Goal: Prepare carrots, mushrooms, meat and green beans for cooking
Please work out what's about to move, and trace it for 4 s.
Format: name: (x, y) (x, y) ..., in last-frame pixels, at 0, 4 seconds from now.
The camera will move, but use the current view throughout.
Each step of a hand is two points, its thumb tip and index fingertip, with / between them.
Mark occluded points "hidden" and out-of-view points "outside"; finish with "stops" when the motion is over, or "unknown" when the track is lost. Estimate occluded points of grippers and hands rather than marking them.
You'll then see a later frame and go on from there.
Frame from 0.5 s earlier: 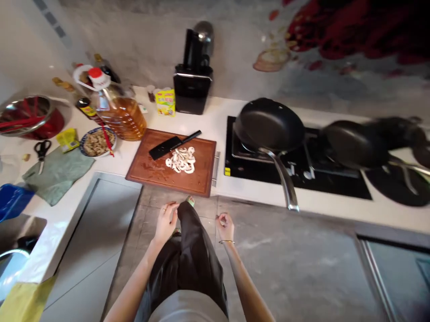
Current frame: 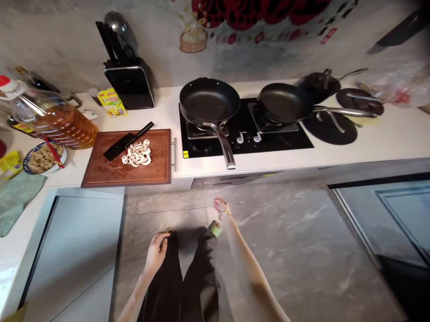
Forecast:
left hand: (165, 240)/(170, 236) (211, 248)/(215, 243)

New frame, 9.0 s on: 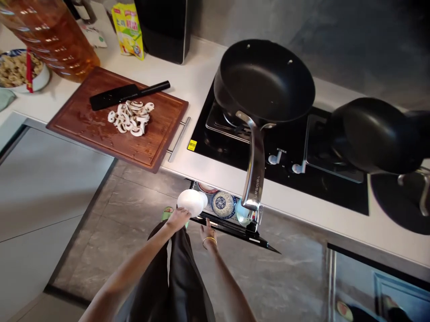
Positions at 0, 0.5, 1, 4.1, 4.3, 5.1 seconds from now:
white bowl: (190, 203) (194, 207) (198, 211) hidden hidden hidden
right hand: (200, 226)/(203, 220) (197, 243)/(203, 230) (194, 244)/(201, 232) unknown

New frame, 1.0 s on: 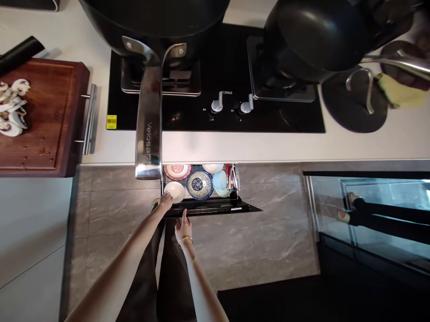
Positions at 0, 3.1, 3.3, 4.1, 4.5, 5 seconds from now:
left hand: (177, 203)/(178, 197) outside outside outside outside outside
right hand: (177, 225)/(183, 210) outside outside unknown

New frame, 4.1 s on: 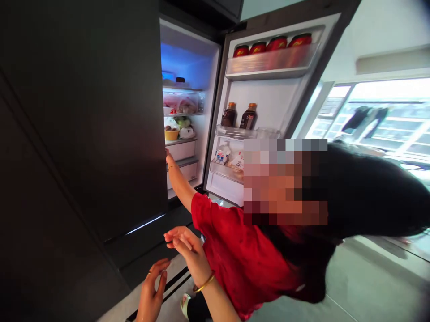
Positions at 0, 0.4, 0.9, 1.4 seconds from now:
left hand: (167, 274)/(170, 265) (167, 288)/(168, 279) (179, 288)/(179, 280) (179, 289)/(180, 279)
right hand: (174, 240)/(170, 236) (194, 194)/(191, 189) (195, 263)/(189, 261) (205, 268)/(199, 264)

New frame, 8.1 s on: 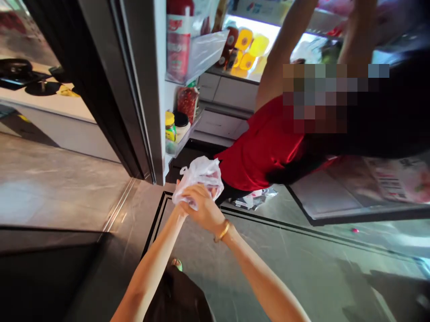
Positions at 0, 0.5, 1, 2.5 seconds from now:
plastic bag of meat: (200, 179) (82, 148) outside outside
right hand: (182, 201)/(181, 197) (137, 190)/(135, 191) (58, 134)/(50, 134) outside

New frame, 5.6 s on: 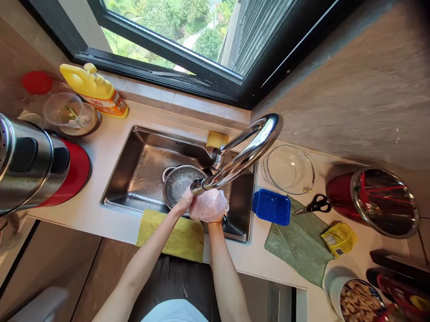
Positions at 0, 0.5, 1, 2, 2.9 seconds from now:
plastic bag of meat: hidden (232, 232) (281, 269) (290, 278) outside
left hand: (202, 187)/(205, 186) (222, 173)/(224, 177) (224, 201)/(218, 204) (276, 286)/(273, 284) (317, 301)/(299, 305)

